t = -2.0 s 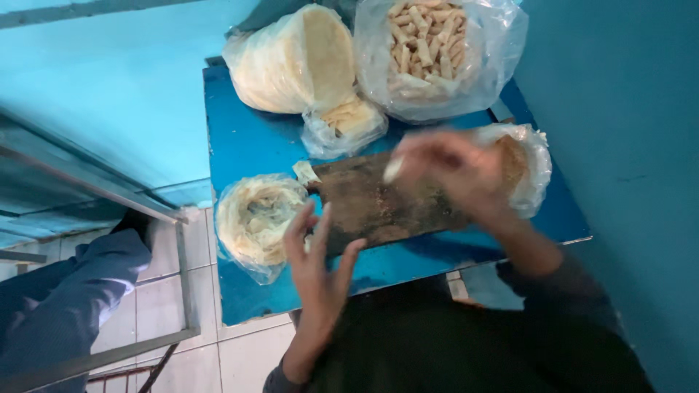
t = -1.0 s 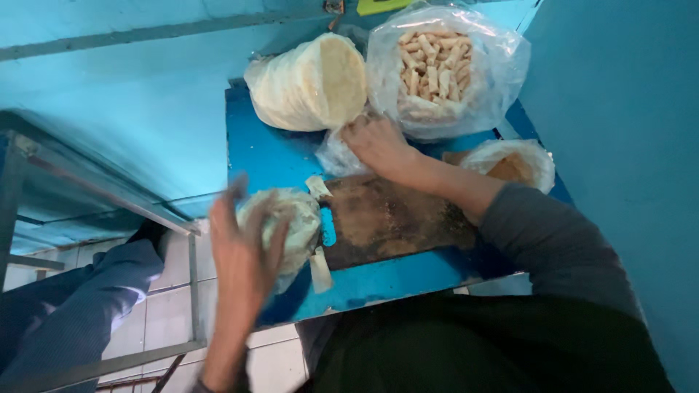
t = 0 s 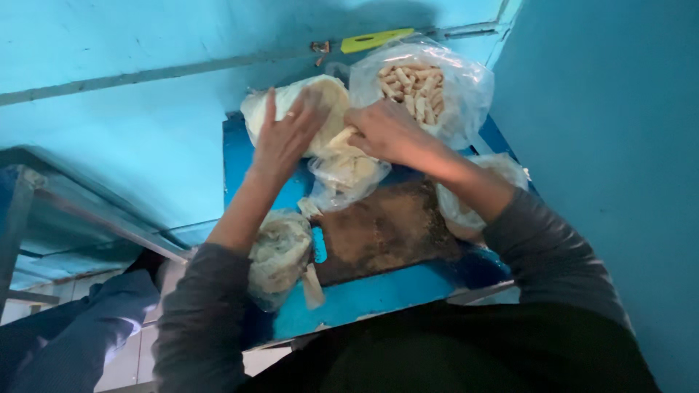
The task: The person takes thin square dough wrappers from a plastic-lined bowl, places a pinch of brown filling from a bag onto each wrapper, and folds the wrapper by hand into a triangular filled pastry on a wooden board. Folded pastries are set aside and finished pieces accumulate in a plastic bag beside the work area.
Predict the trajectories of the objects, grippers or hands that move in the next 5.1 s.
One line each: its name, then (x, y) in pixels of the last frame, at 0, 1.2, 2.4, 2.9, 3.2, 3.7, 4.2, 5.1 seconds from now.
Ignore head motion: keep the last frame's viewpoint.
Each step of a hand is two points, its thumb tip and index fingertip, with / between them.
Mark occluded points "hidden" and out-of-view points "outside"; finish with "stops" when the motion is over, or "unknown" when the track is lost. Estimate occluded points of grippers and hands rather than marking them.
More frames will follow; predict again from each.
wedge-shaped stack of cut wrappers: (342, 139) (401, 232) (381, 247) (275, 180) (298, 183) (290, 183) stops
narrow crumpled dough wrapper: (308, 206) (308, 206) (308, 206) (308, 206) (317, 205) (315, 149) (394, 180) (364, 215)
thin squarish dough wrapper: (312, 287) (303, 276) (297, 308) (343, 313) (331, 331) (324, 333) (312, 335) (322, 258)
left hand: (312, 122)/(338, 90) (307, 293)/(299, 290) (305, 319)/(310, 317) (354, 325)/(349, 327) (343, 336)/(342, 331) (331, 340)/(335, 339) (326, 334)/(327, 333) (304, 225)/(304, 227)
right hand: (350, 137)/(351, 123) (411, 234)/(415, 221) (395, 246)/(394, 232) (297, 179)/(295, 173) (322, 203)/(313, 191) (342, 148)/(340, 140) (420, 176)/(414, 170) (374, 211)/(369, 207)

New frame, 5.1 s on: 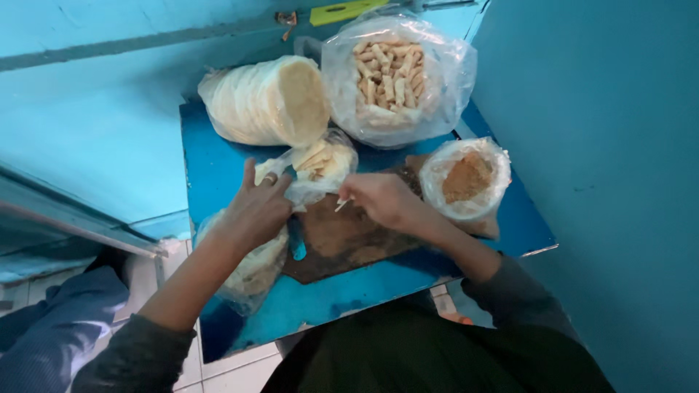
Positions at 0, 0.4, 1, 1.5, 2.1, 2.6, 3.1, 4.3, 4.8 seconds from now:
narrow crumpled dough wrapper: (343, 203) (355, 204) (388, 237) (410, 236) (371, 249) (370, 250) (363, 238) (362, 247) (347, 266)
thin squarish dough wrapper: (300, 251) (303, 210) (331, 286) (329, 246) (318, 239) stops
left hand: (280, 214)/(280, 216) (299, 223)/(298, 211) (331, 278)/(341, 283) (350, 252)/(313, 246) (359, 259)/(354, 245) (355, 254)/(357, 246) (348, 255)/(344, 241) (357, 258)/(350, 254) (333, 269)/(322, 264)
right hand: (353, 197)/(347, 193) (373, 204)/(365, 189) (408, 227)/(401, 219) (431, 227)/(424, 220) (378, 240)/(376, 227) (381, 238)/(375, 227) (379, 237)/(381, 229) (374, 243)/(369, 240) (381, 234)/(373, 223)

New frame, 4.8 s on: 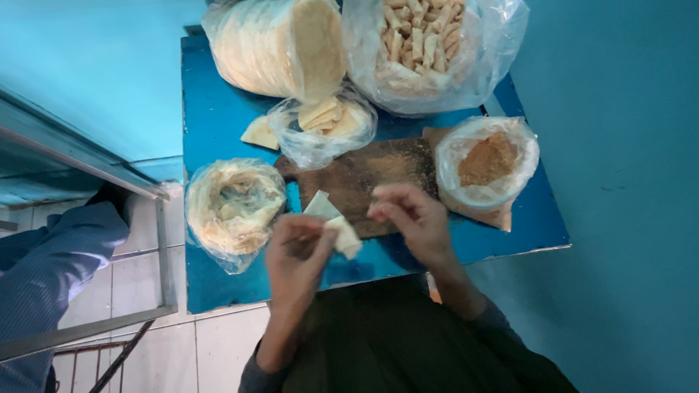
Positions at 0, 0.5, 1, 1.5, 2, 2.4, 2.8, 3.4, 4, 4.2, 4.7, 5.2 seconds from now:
narrow crumpled dough wrapper: (344, 237) (241, 262) (248, 276) stops
thin squarish dough wrapper: (320, 206) (315, 209) (360, 208) (344, 228) (338, 211) (339, 218) (355, 227) (349, 218) (342, 218) (347, 218) (359, 219) (358, 214)
left hand: (330, 236)/(320, 230) (262, 269)/(258, 252) (285, 244)/(266, 222) (329, 240)/(325, 208) (319, 237)/(326, 217) (318, 258)/(326, 228) (342, 248)/(316, 204) (329, 234)/(325, 217) (351, 233)/(342, 223) (358, 232)/(348, 219) (368, 229)/(352, 213) (371, 231)/(355, 210)
right hand: (384, 206)/(378, 194) (336, 228)/(325, 215) (358, 197)/(350, 197) (364, 222)/(348, 208) (363, 207)/(361, 205) (368, 216)/(365, 213) (363, 216)/(354, 207) (370, 222)/(359, 181) (341, 204)/(301, 185) (289, 192)/(271, 182) (289, 193)/(281, 189) (297, 196)/(298, 197)

